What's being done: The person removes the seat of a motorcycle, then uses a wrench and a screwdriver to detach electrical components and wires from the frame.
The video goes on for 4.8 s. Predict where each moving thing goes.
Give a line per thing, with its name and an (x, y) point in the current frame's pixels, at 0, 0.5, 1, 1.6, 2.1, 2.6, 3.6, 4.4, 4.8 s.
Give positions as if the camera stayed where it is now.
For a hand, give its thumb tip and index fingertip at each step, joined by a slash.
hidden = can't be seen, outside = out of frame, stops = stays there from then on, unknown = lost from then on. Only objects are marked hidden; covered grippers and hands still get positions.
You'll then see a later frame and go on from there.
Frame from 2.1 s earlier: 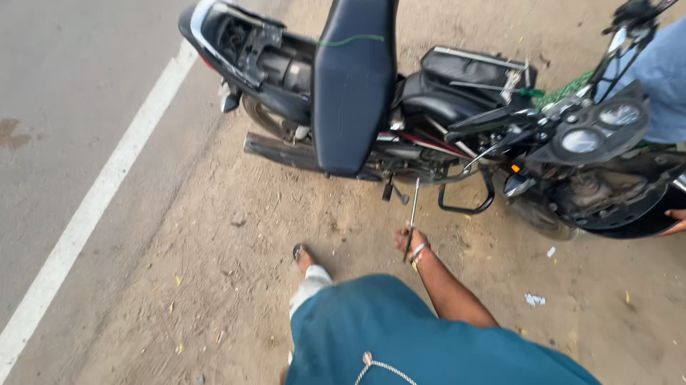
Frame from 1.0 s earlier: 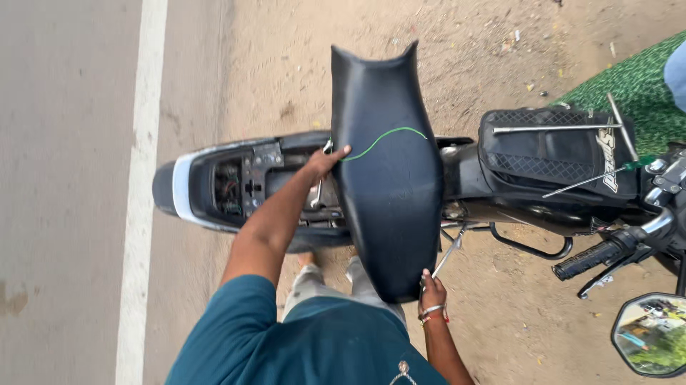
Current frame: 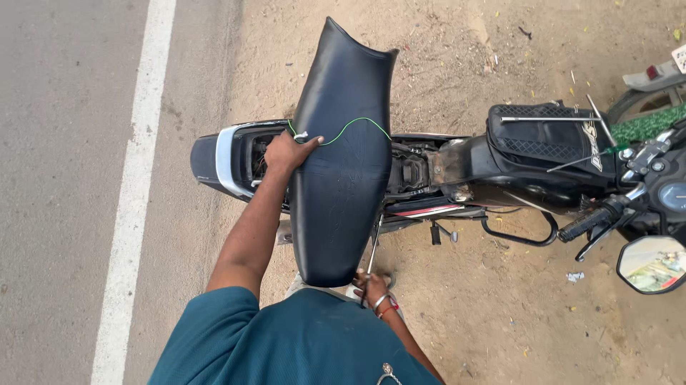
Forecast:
black motorcycle seat: (341, 158) (215, 270) stops
long T-handle socket wrench: (374, 248) (410, 214) (355, 218) (333, 191) (264, 228) (307, 240) (298, 265) (306, 260) (309, 255)
silver ring spanner: (299, 136) (327, 246) (286, 234) (306, 257) (269, 270) (316, 289) (279, 306) (286, 301) (290, 297)
left hand: (323, 146)/(288, 148) (323, 250)/(336, 241) (298, 234)/(289, 221) (315, 256)/(303, 239) (269, 275)/(265, 270) (319, 292)/(307, 280) (281, 308)/(280, 306) (288, 304)/(289, 302) (291, 301)/(292, 299)
right hand: (356, 267)/(357, 280) (390, 244)/(384, 255) (314, 238)/(313, 244) (320, 219)/(320, 223) (267, 232)/(269, 234) (309, 245)/(311, 249) (314, 295)/(308, 286) (312, 304)/(315, 305) (309, 303)/(311, 300)

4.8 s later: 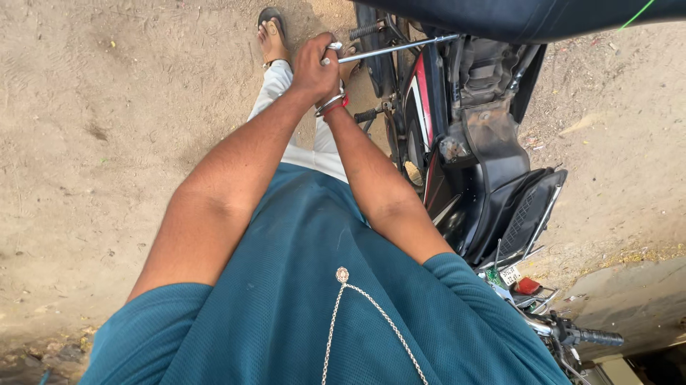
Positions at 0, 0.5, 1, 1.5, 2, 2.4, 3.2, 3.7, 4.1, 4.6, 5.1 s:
black motorcycle seat: (536, 17) (536, 17) (536, 17) (536, 17) (536, 17) (536, 17) (536, 17) (536, 17) (605, 65) (638, 54) (573, 86)
long T-handle socket wrench: (391, 48) (397, 71) (398, 77) (392, 92) (348, 131) (326, 95) (425, 116) (519, 87) (522, 100) (522, 143) (522, 143)
silver ring spanner: (333, 47) (311, 137) (239, 130) (373, 113) (416, 85) (413, 81) (397, 62) (341, 90) (337, 34) outside outside
left hand: (329, 52)/(330, 50) (333, 80)/(332, 92) (248, 81)/(247, 94) (395, 120)/(388, 109) (409, 98)/(409, 80) (409, 93)/(406, 76) (409, 68)/(398, 53) (369, 91)/(361, 88) (364, 29)/(344, 7) outside (664, 43)/outside
right hand: (317, 62)/(315, 58) (358, 78)/(347, 72) (360, 83)/(362, 86) (361, 106)/(356, 101) (340, 117)/(338, 108) (330, 118)/(327, 122) (399, 129)/(397, 125) (484, 116)/(492, 113) (489, 103)/(502, 110) (615, 42)/(653, 31) (516, 99)/(512, 101)

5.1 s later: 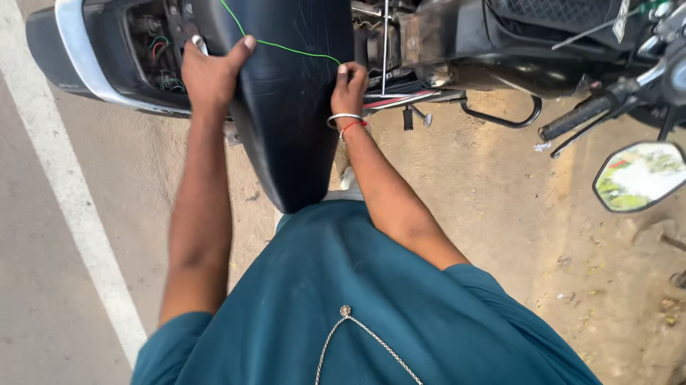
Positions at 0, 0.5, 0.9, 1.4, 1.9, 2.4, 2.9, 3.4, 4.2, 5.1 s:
black motorcycle seat: (292, 80) (317, 162) (412, 202) (372, 201) (357, 223) (398, 175) stops
silver ring spanner: (199, 46) (286, 221) (313, 270) (310, 263) (322, 244) (341, 217) (369, 212) (312, 143) (286, 143) (337, 123)
left hand: (253, 41)/(211, 40) (331, 224)/(294, 206) (337, 281)/(316, 257) (339, 236)/(320, 210) (331, 207)/(330, 205) (337, 201)/(331, 191) (281, 101)/(266, 119) (293, 134)/(278, 157) (317, 142)/(303, 166) (316, 140)/(301, 165)
right hand: (341, 64)/(344, 64) (360, 151)/(355, 143) (393, 197)/(383, 189) (406, 207)/(408, 204) (389, 200)/(396, 193) (338, 228)/(334, 221) (367, 222)/(369, 212) (322, 159)/(322, 149) (299, 143)/(292, 139) (341, 131)/(344, 127)

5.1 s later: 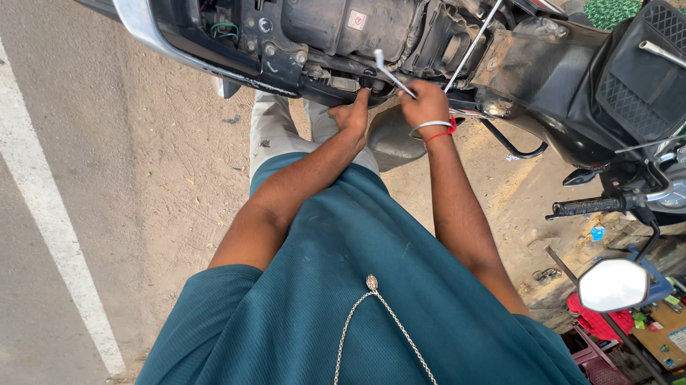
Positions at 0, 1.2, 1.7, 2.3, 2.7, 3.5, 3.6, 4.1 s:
silver ring spanner: (399, 83) (415, 91) (420, 99) (422, 99) (424, 99) (420, 98) (418, 97) (352, 118)
left hand: (367, 89)/(340, 106) (341, 86)/(322, 76) (349, 87)/(323, 80) (348, 94)/(313, 98) (351, 94)/(316, 97) (352, 93)/(320, 98) (352, 91)/(318, 98) (370, 101)/(369, 112)
right hand: (400, 93)/(403, 90) (406, 97)/(409, 93) (407, 107)/(411, 100) (405, 107)/(410, 101) (406, 106)/(411, 101) (403, 104)/(406, 102) (402, 103)/(406, 103) (376, 129)/(378, 124)

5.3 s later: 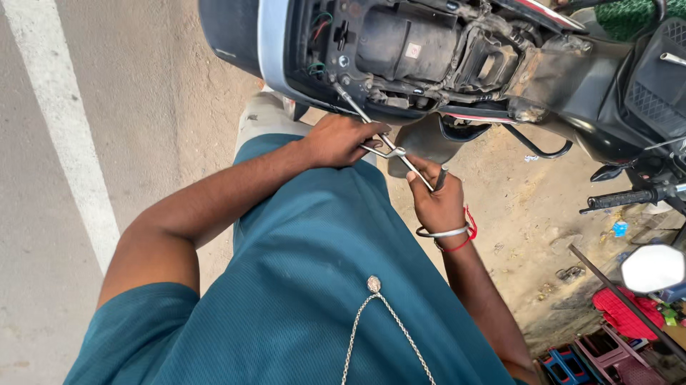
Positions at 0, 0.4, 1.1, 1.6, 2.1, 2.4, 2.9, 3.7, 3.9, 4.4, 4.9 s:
long T-handle socket wrench: (384, 137) (385, 128) (390, 118) (397, 108) (401, 99) (363, 110) (409, 93) (429, 96) (420, 116) (427, 92) (417, 73)
silver ring spanner: (377, 152) (380, 139) (462, 109) (412, 169) (361, 186) (283, 85) (376, 70) (392, 78) (389, 90) (396, 61) (388, 59)
left hand: (374, 146)/(388, 124) (379, 136)/(385, 124) (468, 154)/(474, 102) (426, 161)/(430, 150) (368, 160)/(372, 123) (313, 84)/(319, 65) (384, 92)/(390, 85) (394, 93)/(393, 81) (389, 105)/(388, 92) (393, 82)/(398, 75) (384, 91)/(385, 78)
right hand: (410, 174)/(408, 159) (415, 168)/(415, 152) (438, 126)/(449, 125) (428, 100)/(439, 106) (465, 101)/(460, 60) (456, 73)/(414, 87) (466, 79)/(478, 38) (449, 147)/(460, 123) (506, 121)/(491, 100) (429, 106)/(434, 100) (470, 59)/(462, 55)

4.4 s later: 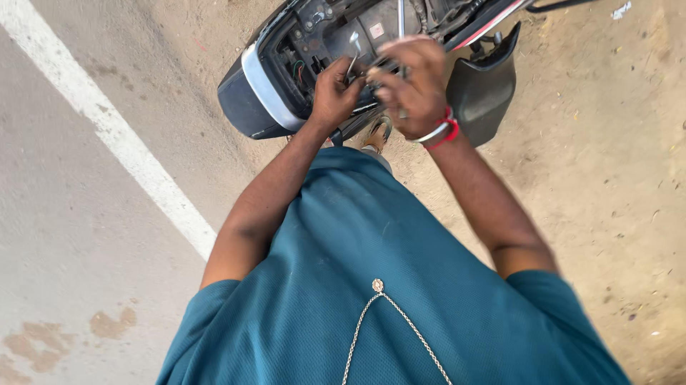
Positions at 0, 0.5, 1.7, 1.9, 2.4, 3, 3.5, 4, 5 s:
long T-handle socket wrench: (375, 71) (357, 67) (385, 72) (373, 74) (378, 84) (361, 77) (377, 75) (336, 59) (385, 7)
silver ring spanner: (352, 64) (345, 70) (357, 67) (353, 71) (356, 90) (359, 75) (373, 74) (349, 43) (368, 13)
left hand: (364, 79)/(363, 70) (365, 91)/(356, 83) (368, 83)/(360, 75) (361, 94)/(360, 80) (376, 100)/(378, 88) (363, 93)/(365, 86) (374, 97)/(378, 86) (357, 73)/(348, 63) (360, 37)/(353, 17)
right hand: (368, 90)/(375, 78) (365, 28)/(363, 28) (382, 65)/(415, 54) (378, 86)/(383, 73) (393, 107)/(393, 89) (434, 82)/(438, 74) (378, 96)/(375, 91) (351, 103)/(349, 94) (414, 80)/(409, 76)

